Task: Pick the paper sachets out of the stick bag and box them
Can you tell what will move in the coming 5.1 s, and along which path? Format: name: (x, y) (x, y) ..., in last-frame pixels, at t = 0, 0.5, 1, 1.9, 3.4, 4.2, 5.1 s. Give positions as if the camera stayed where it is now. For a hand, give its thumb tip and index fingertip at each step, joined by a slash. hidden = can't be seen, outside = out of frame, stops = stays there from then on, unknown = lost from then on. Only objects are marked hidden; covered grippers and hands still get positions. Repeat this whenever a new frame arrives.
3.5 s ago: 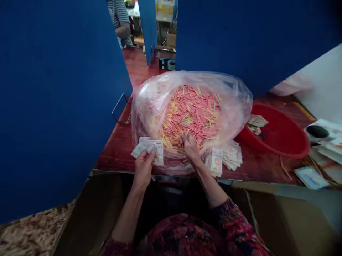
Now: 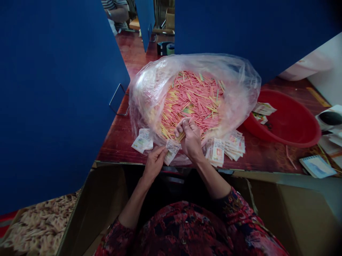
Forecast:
white printed paper sachet: (171, 151) (170, 149) (171, 149) (165, 140) hidden hidden hidden
small stack of filled sachets: (216, 152) (216, 152) (216, 152) (216, 152) (210, 146) (214, 151) hidden
bunch of pink and yellow sticks: (181, 136) (173, 134) (175, 136) hidden hidden hidden hidden
left hand: (168, 150)/(171, 149) (168, 147)/(170, 145) (167, 147)/(170, 144) (162, 139)/(160, 135) (214, 154)/(210, 145) (210, 159)/(208, 150) (229, 137)/(231, 132)
right hand: (184, 118)/(185, 126) (177, 128)/(174, 133) (182, 126)/(179, 131) (172, 135)/(168, 138) (210, 132)/(207, 128) (214, 157)/(214, 151) (238, 139)/(242, 141)

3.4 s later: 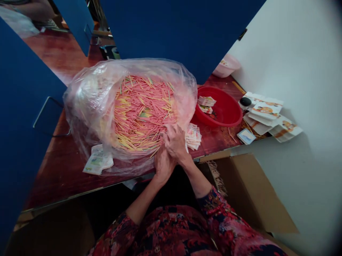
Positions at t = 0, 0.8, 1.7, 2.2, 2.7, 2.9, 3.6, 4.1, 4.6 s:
small stack of filled sachets: (170, 146) (177, 149) hidden hidden hidden hidden hidden hidden hidden
stack of filled paper sachets: (193, 137) (193, 137) (193, 132) (193, 135) (193, 143) (195, 146) (189, 144) (191, 150) (189, 146)
left hand: (177, 151)/(173, 144) (175, 157)/(172, 149) (186, 132)/(187, 127) (185, 133)/(185, 132) (191, 144)/(188, 142) (191, 146)/(186, 144) (183, 141)/(183, 138) (186, 147)/(187, 140) (191, 163)/(182, 135)
right hand: (167, 132)/(165, 129) (177, 154)/(177, 148) (194, 132)/(197, 133) (193, 132)/(196, 132) (192, 143)/(196, 138) (196, 147)/(201, 138) (191, 152)/(196, 136) (187, 163)/(191, 143) (189, 157)/(194, 136)

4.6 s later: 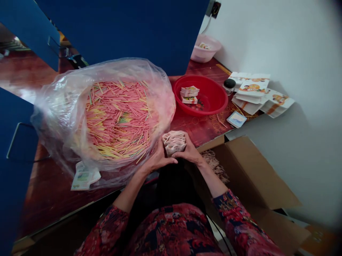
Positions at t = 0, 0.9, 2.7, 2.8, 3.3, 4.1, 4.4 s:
stack of filled paper sachets: (174, 143) (176, 142) (179, 145) (188, 145) (230, 158) (227, 180) (223, 179)
left hand: (178, 161)/(166, 133) (175, 153)/(169, 135) (181, 155)/(179, 140) (190, 155)/(189, 146) (225, 165)/(227, 150) (225, 166)/(228, 156) (220, 162)/(219, 154)
right hand: (173, 156)/(177, 132) (174, 158)/(176, 134) (181, 162)/(181, 137) (187, 161)/(190, 139) (229, 166)/(227, 148) (232, 187)/(229, 181) (229, 187)/(222, 182)

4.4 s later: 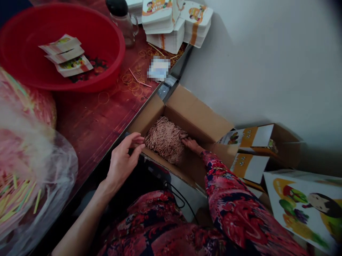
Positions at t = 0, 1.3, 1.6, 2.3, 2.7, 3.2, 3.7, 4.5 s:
left hand: (144, 145)/(141, 135) (132, 155)/(131, 149) (130, 157)/(130, 150) outside outside outside outside outside

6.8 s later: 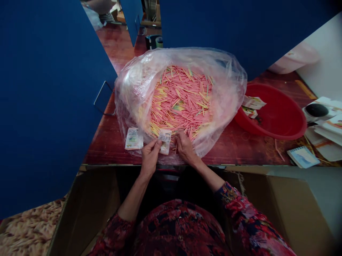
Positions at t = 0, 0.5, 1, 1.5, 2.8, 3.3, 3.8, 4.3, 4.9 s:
white printed paper sachet: (165, 142) (172, 148) (170, 146) (172, 145) (219, 150) stops
white printed paper sachet: (134, 139) (134, 139) (134, 139) (134, 139) (124, 138) (144, 133) (152, 133) (151, 137) (152, 138)
bunch of pink and yellow sticks: hidden hidden hidden hidden hidden (173, 126) (174, 126) (173, 130) (171, 134)
left hand: (161, 141)/(164, 140) (170, 146)/(171, 145) (168, 142)/(169, 138) (166, 140)/(166, 140) (127, 139)/(124, 138) (146, 135)/(145, 130) (153, 135)/(151, 130) (153, 140)/(150, 134) (154, 141)/(152, 135)
right hand: (175, 137)/(175, 139) (182, 118)/(182, 123) (170, 137)/(168, 134) (176, 137)/(178, 140) (166, 133)/(165, 131) (172, 127)/(173, 131) (172, 129)/(173, 129) unknown

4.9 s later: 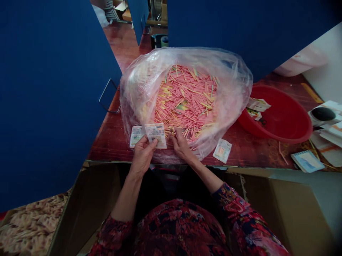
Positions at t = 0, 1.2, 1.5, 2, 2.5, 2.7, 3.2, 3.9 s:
white printed paper sachet: (156, 136) (170, 131) (166, 124) (159, 136) (167, 140) (167, 143) (168, 146) (175, 149)
bunch of pink and yellow sticks: (174, 133) (180, 131) (181, 131) (179, 136) (179, 132) (181, 133) (185, 137) (179, 135)
left hand: (158, 139)/(155, 133) (171, 130)/(170, 132) (164, 125)/(164, 124) (160, 135)/(159, 131) (167, 141)/(167, 138) (168, 142)/(168, 138) (165, 143)/(167, 147) (171, 146)/(175, 144)
right hand: (171, 136)/(170, 135) (168, 141)/(165, 133) (178, 132)/(178, 132) (177, 131)/(178, 122) (178, 123)/(176, 129) (169, 136)/(175, 140) (183, 122)/(188, 130) (182, 120)/(182, 126)

